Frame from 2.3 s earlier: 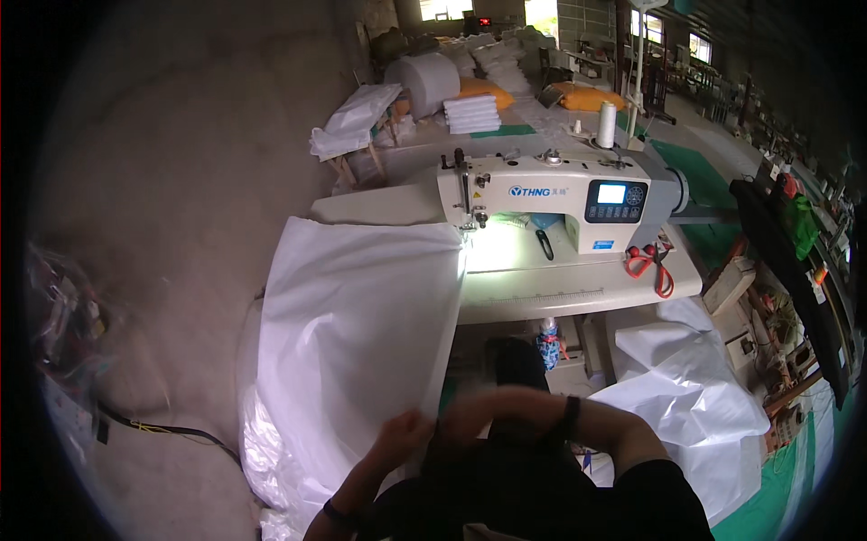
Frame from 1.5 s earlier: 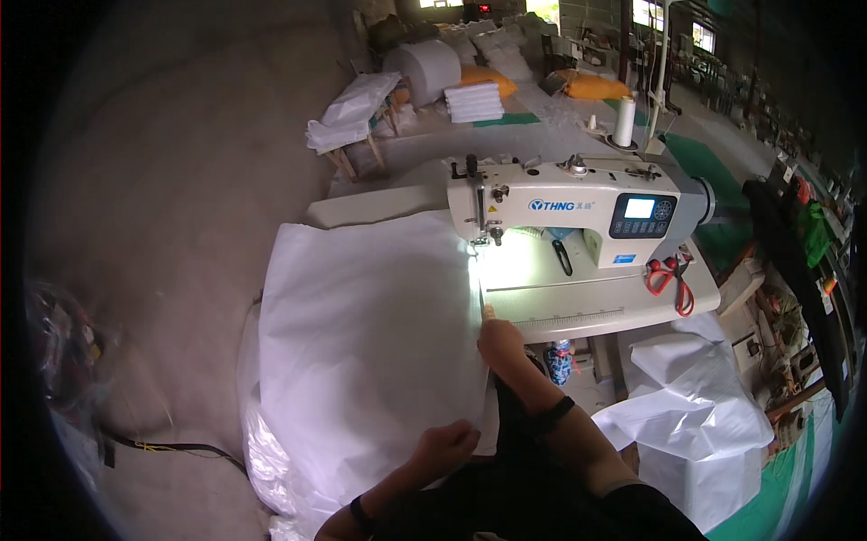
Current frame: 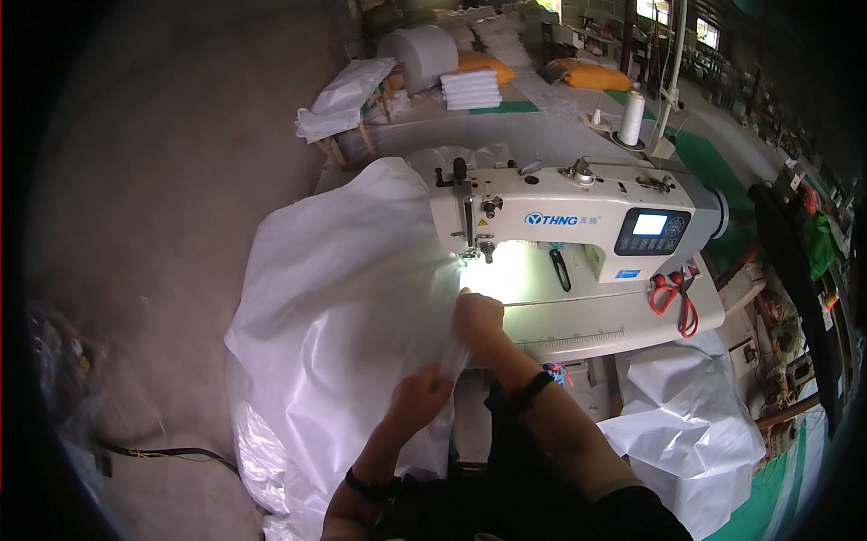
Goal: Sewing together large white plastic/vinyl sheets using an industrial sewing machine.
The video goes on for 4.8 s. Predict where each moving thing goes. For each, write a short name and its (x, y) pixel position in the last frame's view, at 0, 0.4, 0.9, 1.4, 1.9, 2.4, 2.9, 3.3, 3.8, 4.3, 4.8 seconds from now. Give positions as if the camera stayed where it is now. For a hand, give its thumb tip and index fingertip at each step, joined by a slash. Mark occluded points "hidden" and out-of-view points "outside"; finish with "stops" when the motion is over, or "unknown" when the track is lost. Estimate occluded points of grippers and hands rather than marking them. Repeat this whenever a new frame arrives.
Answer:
large white plastic sheet: (352, 311) (341, 318) (339, 300) (349, 257) (338, 317) (345, 325) (345, 330) (345, 326) (346, 333) (358, 338) (351, 345)
left hand: (448, 384)/(440, 375) (413, 384)/(404, 364) (332, 339)/(327, 321) (292, 318)/(290, 308) (285, 319)/(278, 303) (322, 314)/(313, 295) (356, 330)/(341, 319) (353, 361)/(352, 353) (369, 347)/(375, 329) (422, 422)/(420, 417) (447, 422)/(435, 419)
right hand: (466, 308)/(470, 303) (474, 325)/(477, 317) (395, 348)/(398, 330) (359, 296)/(366, 280) (393, 481)/(368, 465) (388, 427)/(381, 420) (445, 414)/(451, 404) (436, 432)/(447, 418) (402, 338)/(401, 339) (437, 435)/(434, 444) (426, 503)/(427, 503)

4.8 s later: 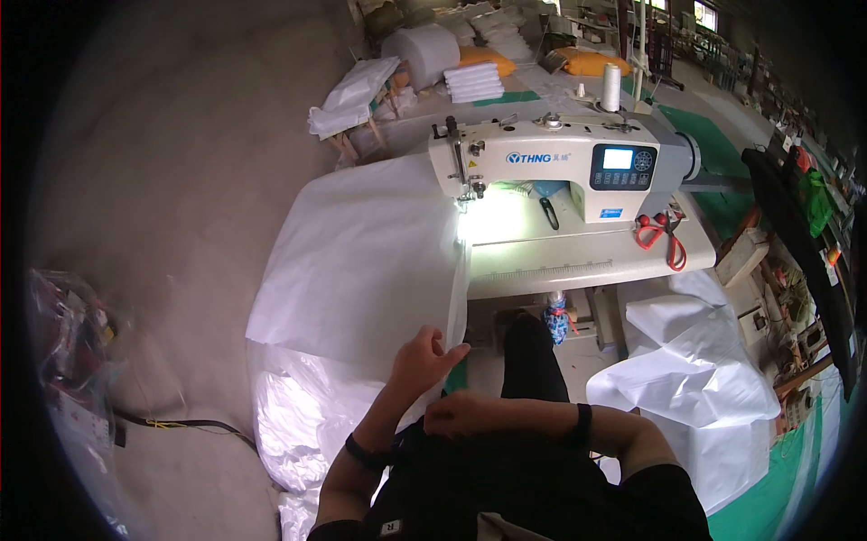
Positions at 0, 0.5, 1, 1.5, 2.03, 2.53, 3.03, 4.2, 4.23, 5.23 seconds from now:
large white plastic sheet: (366, 270) (362, 273) (359, 276) (369, 268) (367, 261) (369, 252) (372, 256) (369, 254) (369, 254) (360, 265)
left hand: (451, 343)/(441, 345) (441, 351)/(438, 350) (446, 351)/(449, 349) (455, 367)/(450, 369) (456, 351)/(450, 351) (470, 326)/(475, 331) (371, 291)/(359, 261) (367, 256)/(360, 238) (366, 256)/(359, 239) (354, 417)/(367, 415)
right hand: (431, 424)/(432, 428) (437, 372)/(439, 384) (440, 392)/(447, 400) (477, 294)/(485, 296) (466, 276)/(471, 259) (470, 296)/(480, 267) (471, 287)/(476, 260) (470, 248)/(471, 248) (470, 248)/(471, 248) (470, 253)/(474, 255)

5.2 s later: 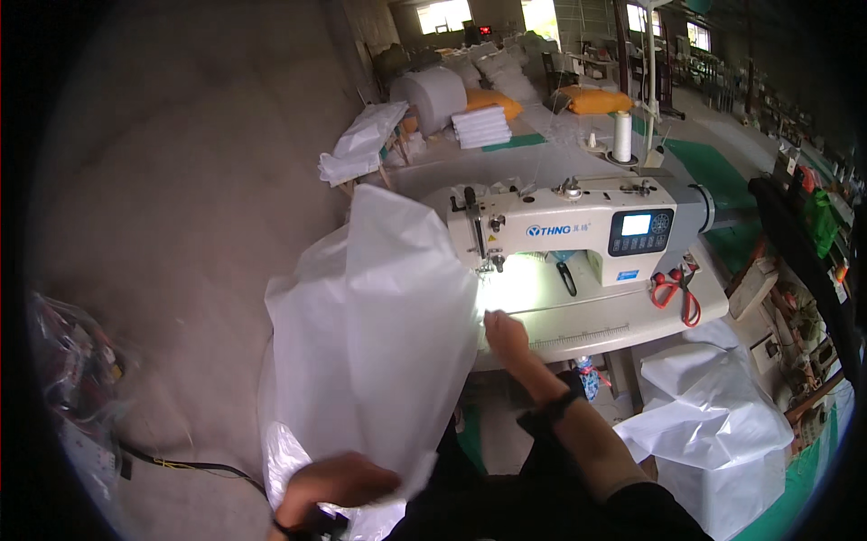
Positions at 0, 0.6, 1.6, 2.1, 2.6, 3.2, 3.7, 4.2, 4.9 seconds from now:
large white plastic sheet: (379, 338) (381, 348) (380, 329) (379, 331) (376, 339) (369, 316) (382, 344) stops
left hand: (377, 488)/(390, 485) (412, 336)/(400, 312) (333, 363)/(328, 350) (332, 328)/(330, 320) (407, 368)/(395, 349) (400, 336)/(386, 313) (403, 339)/(393, 322) (420, 415)/(419, 415) (368, 388)/(368, 363)
right hand: (487, 320)/(492, 322) (472, 367)/(464, 374) (406, 362)/(402, 366) (403, 393)/(399, 397) (436, 432)/(436, 431) (399, 417)/(397, 405) (472, 469)/(472, 469) (467, 421)/(460, 421) (468, 442)/(465, 448)

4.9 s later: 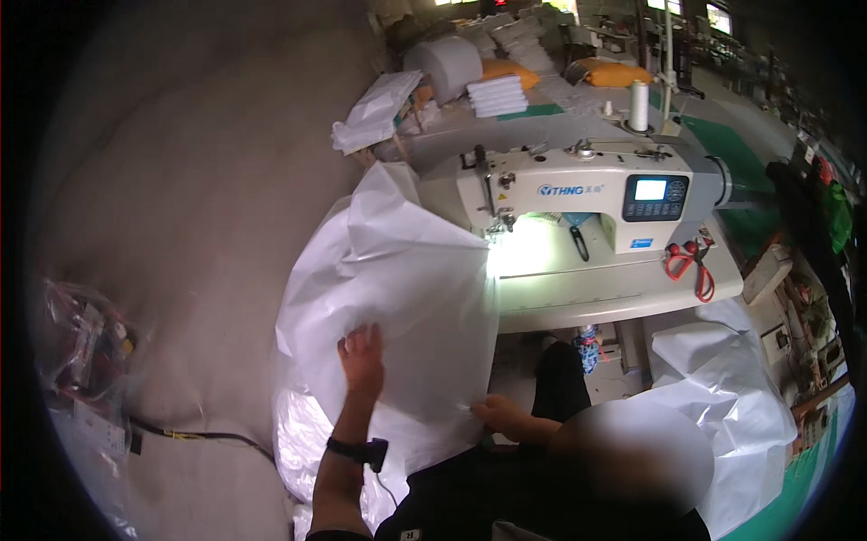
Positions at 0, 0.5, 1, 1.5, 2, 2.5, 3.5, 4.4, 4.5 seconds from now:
large white plastic sheet: (390, 311) (394, 316) (398, 308) (395, 312) (393, 310) (392, 308) (386, 284) (378, 264) (377, 263)
left hand: (375, 351)/(375, 325) (479, 393)/(474, 390) (488, 372)/(483, 366) (502, 376)/(498, 372) (502, 359)/(496, 359) (497, 371)/(494, 371) (388, 288)/(376, 277) (357, 294)/(350, 284) (357, 290)/(352, 281)
right hand: (474, 409)/(470, 415) (472, 411)/(468, 413) (511, 300)/(520, 292) (499, 277)/(503, 267) (505, 282)/(508, 285) (509, 323)/(513, 300) (475, 341)/(480, 333) (388, 300)/(388, 301) (387, 301)/(387, 302)

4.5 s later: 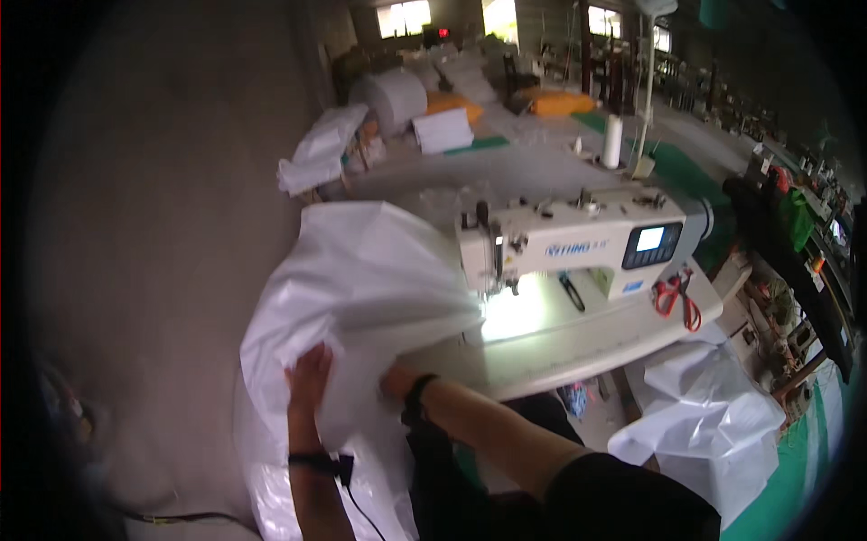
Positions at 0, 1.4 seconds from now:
large white plastic sheet: (352, 331) (385, 402)
left hand: (333, 363)/(323, 350) (417, 434)/(399, 421)
right hand: (372, 376)/(369, 374) (482, 490)/(470, 490)

